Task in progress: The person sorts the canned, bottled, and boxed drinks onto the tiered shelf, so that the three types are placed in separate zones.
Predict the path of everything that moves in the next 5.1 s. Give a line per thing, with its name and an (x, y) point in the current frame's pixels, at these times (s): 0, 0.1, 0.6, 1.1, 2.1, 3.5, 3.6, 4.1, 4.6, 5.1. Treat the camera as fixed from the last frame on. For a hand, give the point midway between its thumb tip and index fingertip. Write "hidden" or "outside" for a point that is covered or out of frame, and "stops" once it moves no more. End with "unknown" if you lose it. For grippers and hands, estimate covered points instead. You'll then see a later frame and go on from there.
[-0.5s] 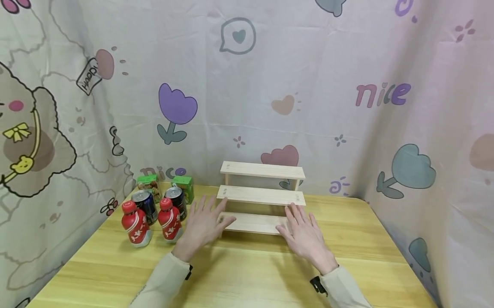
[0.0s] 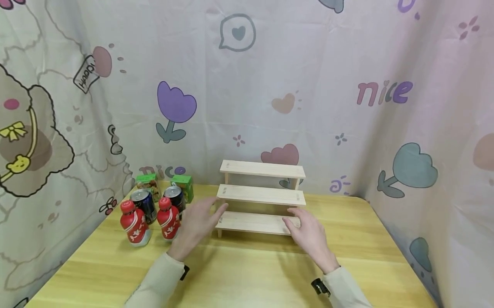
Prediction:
red and white drink bottle: (169, 221) (169, 221) (169, 221) (169, 221) (169, 221) (170, 221) (171, 221) (177, 208) (193, 203) (213, 193)
left hand: (218, 206) (213, 204) (190, 198) (161, 195) (158, 203) (163, 212) (164, 211) (171, 196) (191, 192) (211, 182)
right hand: (282, 217) (282, 218) (291, 220) (295, 226) stops

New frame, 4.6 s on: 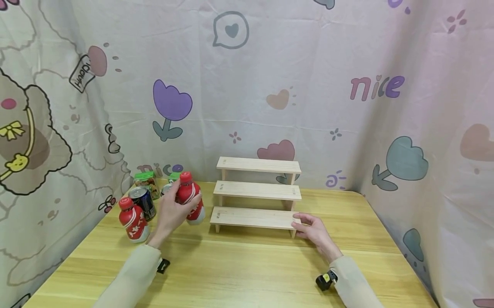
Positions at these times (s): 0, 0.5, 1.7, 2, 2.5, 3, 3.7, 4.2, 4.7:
red and white drink bottle: (190, 198) (209, 188) (244, 169) (250, 159) (265, 149) (267, 147) (271, 146) stops
left hand: (188, 189) (207, 178) (246, 158) (251, 148) (266, 137) stops

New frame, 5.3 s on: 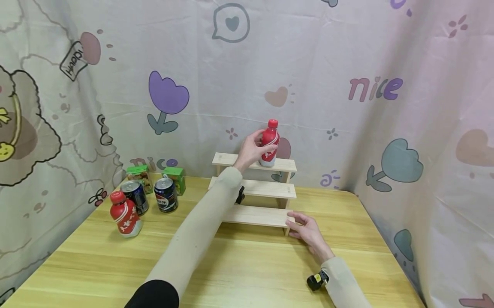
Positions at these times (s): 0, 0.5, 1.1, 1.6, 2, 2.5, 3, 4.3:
left hand: (266, 136) (254, 143) (232, 162) (201, 174) (176, 179) (155, 178) (137, 175) (108, 190)

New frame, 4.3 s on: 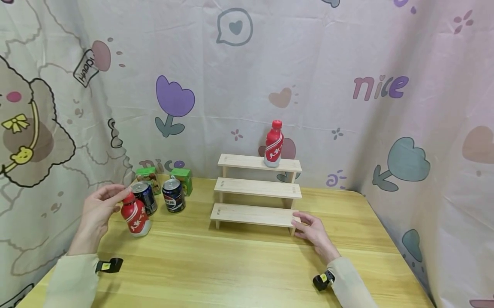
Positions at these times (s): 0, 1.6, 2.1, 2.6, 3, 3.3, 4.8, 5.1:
red and white drink bottle: (135, 216) (135, 216) (136, 216) (141, 205) (149, 196) (156, 191) (204, 164) (213, 160)
left hand: (118, 190) (123, 206) (126, 207) (132, 194) (140, 184) (145, 179) (199, 151) (207, 147)

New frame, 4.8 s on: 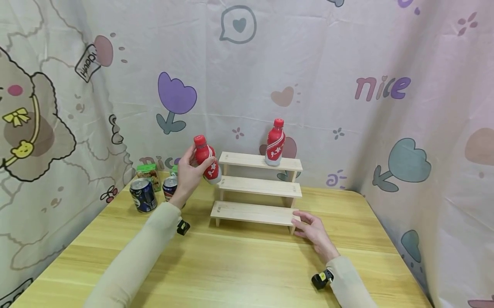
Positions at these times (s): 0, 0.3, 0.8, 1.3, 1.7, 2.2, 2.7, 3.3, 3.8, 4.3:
red and white drink bottle: (207, 161) (214, 157) (221, 150) (229, 144) (238, 142) (245, 141) stops
left hand: (200, 149) (208, 145) (216, 137) (225, 132) (234, 131) (242, 128) stops

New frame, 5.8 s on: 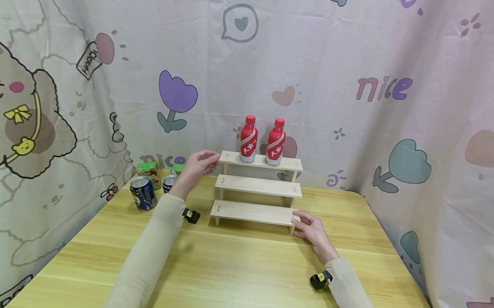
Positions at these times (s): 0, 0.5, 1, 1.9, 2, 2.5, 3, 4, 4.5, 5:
dark blue Pepsi can: (170, 185) (170, 185) (170, 185) (170, 185) (170, 185) (176, 190) (176, 192) (182, 189) (185, 187) (190, 181)
left hand: (213, 156) (198, 164) (173, 166) (157, 174) (159, 174) (164, 179) (166, 181) (170, 178) (174, 174) (181, 168)

